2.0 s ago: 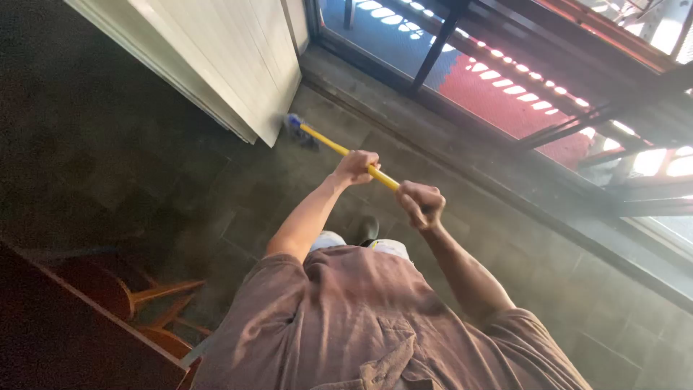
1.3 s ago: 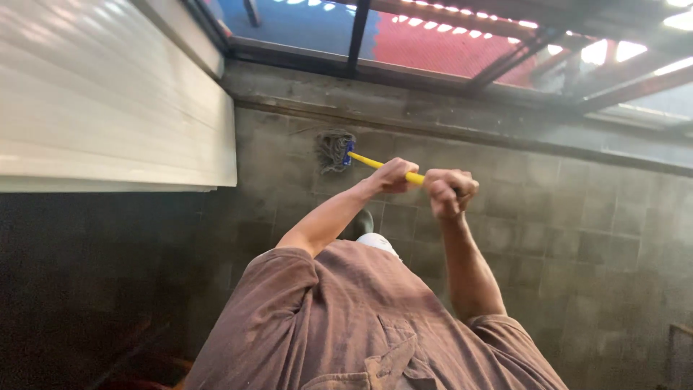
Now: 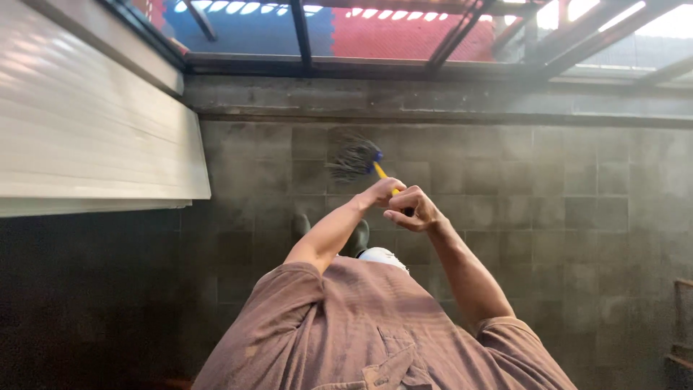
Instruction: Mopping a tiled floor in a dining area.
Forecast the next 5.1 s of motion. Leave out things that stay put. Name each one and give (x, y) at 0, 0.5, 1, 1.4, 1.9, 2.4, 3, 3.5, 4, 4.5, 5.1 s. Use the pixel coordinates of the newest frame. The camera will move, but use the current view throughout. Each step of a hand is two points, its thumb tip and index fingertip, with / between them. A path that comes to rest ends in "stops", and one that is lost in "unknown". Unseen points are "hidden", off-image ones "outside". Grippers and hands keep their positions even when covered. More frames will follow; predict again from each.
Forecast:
string mop with yellow handle: (380, 171) (366, 181) (231, 182) (258, 201) (385, 213) (343, 242) (200, 311) (205, 330) (237, 221) (248, 214) (259, 323)
left hand: (402, 201)/(397, 194) (381, 206)/(383, 206) (286, 197)/(278, 197) (304, 211)/(297, 213) (405, 230)/(398, 227) (361, 246)/(361, 246) (252, 297)/(247, 296) (256, 294)/(251, 300) (286, 207)/(279, 214) (296, 205)/(288, 206) (297, 281)/(290, 284)
right hand: (389, 213)/(403, 215) (365, 210)/(369, 215) (267, 225)/(281, 230) (284, 253)/(302, 254) (386, 266)/(397, 274) (342, 295)/(349, 296) (233, 356)/(249, 352) (240, 357)/(248, 353) (273, 260)/(287, 253) (286, 238)/(299, 236) (292, 317)/(304, 309)

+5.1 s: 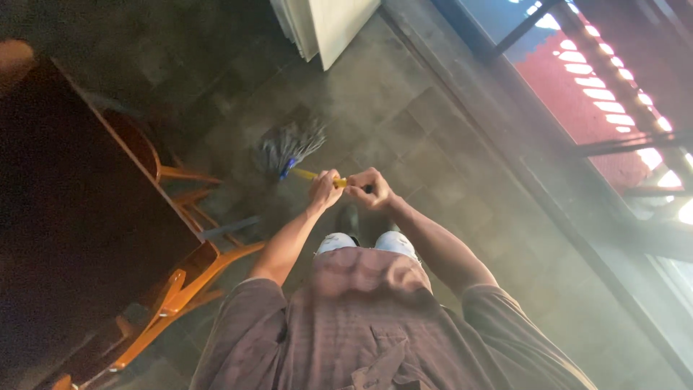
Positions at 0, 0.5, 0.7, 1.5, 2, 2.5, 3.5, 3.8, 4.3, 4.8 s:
string mop with yellow handle: (304, 174) (394, 178) (456, 198) (545, 259) (465, 204) (481, 240) (590, 356) (535, 305) (456, 266) (519, 362)
left hand: (344, 182)/(338, 179) (424, 197)/(416, 195) (479, 224)/(468, 220) (509, 281)/(506, 274) (454, 230)/(443, 224) (480, 262)/(469, 256) (544, 362)/(542, 352) (500, 317)/(500, 309) (447, 284)/(444, 276) (502, 374)/(496, 365)
right hand: (348, 189)/(359, 194) (450, 217)/(456, 229) (515, 249)/(517, 262) (531, 309)/(540, 322) (456, 262)/(466, 271) (509, 310)/(516, 321) outside (524, 364)/(524, 375) (462, 343)/(473, 353) outside

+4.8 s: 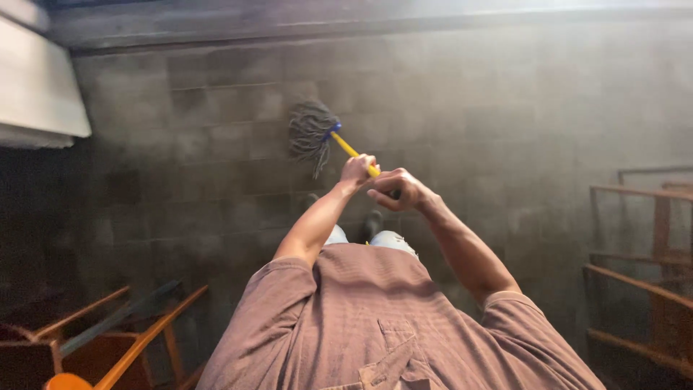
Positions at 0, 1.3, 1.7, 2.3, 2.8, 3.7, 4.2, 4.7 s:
string mop with yellow handle: (344, 145) (291, 195) (305, 202) (467, 177) (428, 132) (485, 45) (504, 29) (436, 29)
left hand: (380, 168)/(373, 168) (321, 206)/(314, 206) (338, 205)/(330, 207) (466, 202)/(458, 199) (430, 159)/(424, 158) (497, 89)/(485, 88) (501, 78)/(496, 75) (459, 52)/(451, 54)
right hand: (373, 195)/(392, 196) (306, 252)/(322, 249) (327, 254)/(342, 252) (459, 233)/(476, 237) (433, 184)/(448, 185) (513, 83)/(530, 89) (532, 60)/(550, 60) (528, 17)/(541, 18)

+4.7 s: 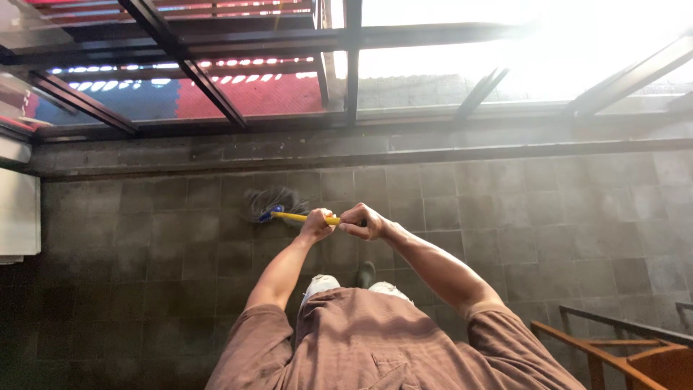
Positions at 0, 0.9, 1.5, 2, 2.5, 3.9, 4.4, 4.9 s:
string mop with yellow handle: (290, 217) (376, 207) (216, 252) (322, 259) (392, 257) (345, 277) (397, 286) (234, 307)
left hand: (337, 218)/(331, 220) (375, 223)/(378, 222) (280, 237)/(274, 237) (367, 257)/(363, 257) (375, 257)/(380, 255) (386, 292)/(385, 286) (383, 292)/(384, 288) (283, 300)/(283, 300)
right hand: (343, 229)/(359, 227) (334, 243)/(350, 243) (259, 248)/(272, 251) (342, 280)/(358, 282) (331, 296)/(351, 294) (356, 330)/(375, 334) (343, 326)/(361, 327) (228, 357)/(244, 352)

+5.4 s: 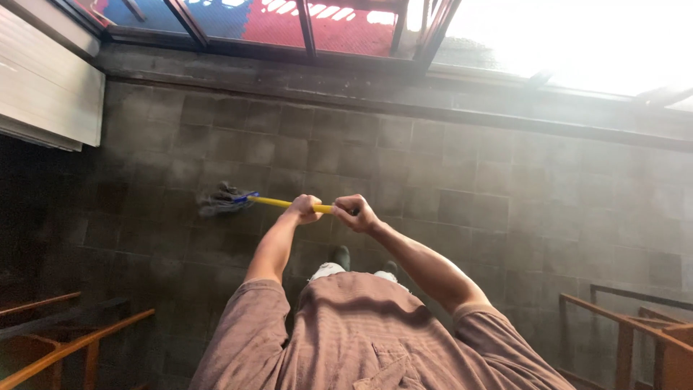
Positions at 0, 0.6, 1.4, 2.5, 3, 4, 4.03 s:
string mop with yellow handle: (273, 202) (457, 230) (336, 232) (416, 289) (431, 297) (254, 304) (263, 304)
left hand: (322, 211)/(319, 210) (467, 255)/(466, 251) (349, 249)/(347, 249) (439, 308)/(437, 303) (430, 312)/(427, 312) (303, 305)/(297, 305) (311, 306)/(305, 306)
right hand: (333, 209)/(345, 215) (467, 263)/(481, 274) (319, 277)/(333, 281) (447, 356)/(470, 364) (415, 351)/(429, 361) (282, 379)/(301, 373) (292, 381)/(311, 376)

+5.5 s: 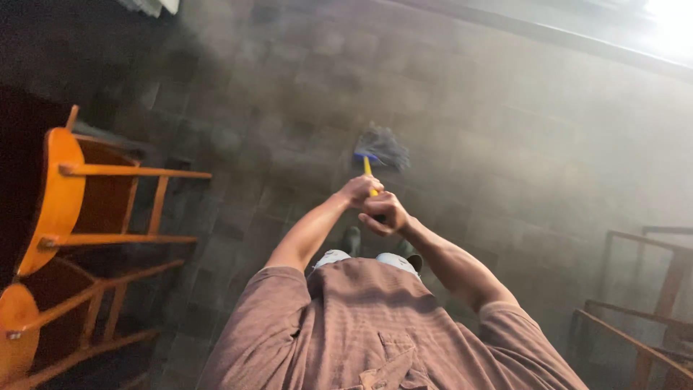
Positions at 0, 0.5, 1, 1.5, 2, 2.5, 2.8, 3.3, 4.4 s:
string mop with yellow handle: (367, 167) (306, 169) (343, 200) (277, 157) (210, 130) (205, 192) (248, 143) (369, 88) (293, 177)
left hand: (377, 202)/(378, 198) (343, 190)/(335, 192) (380, 223)/(378, 220) (318, 184)/(320, 179) (265, 143)/(260, 147) (262, 167)/(261, 171) (302, 141)/(300, 143) (388, 119)/(386, 126) (336, 187)/(331, 190)
right hand: (363, 216)/(382, 218) (327, 225)/(344, 224) (371, 243)/(385, 248) (290, 185)/(302, 189) (224, 156)/(229, 158) (234, 152)/(242, 156) (287, 131)/(299, 132) (362, 124)/(378, 124) (330, 202)/(350, 201)

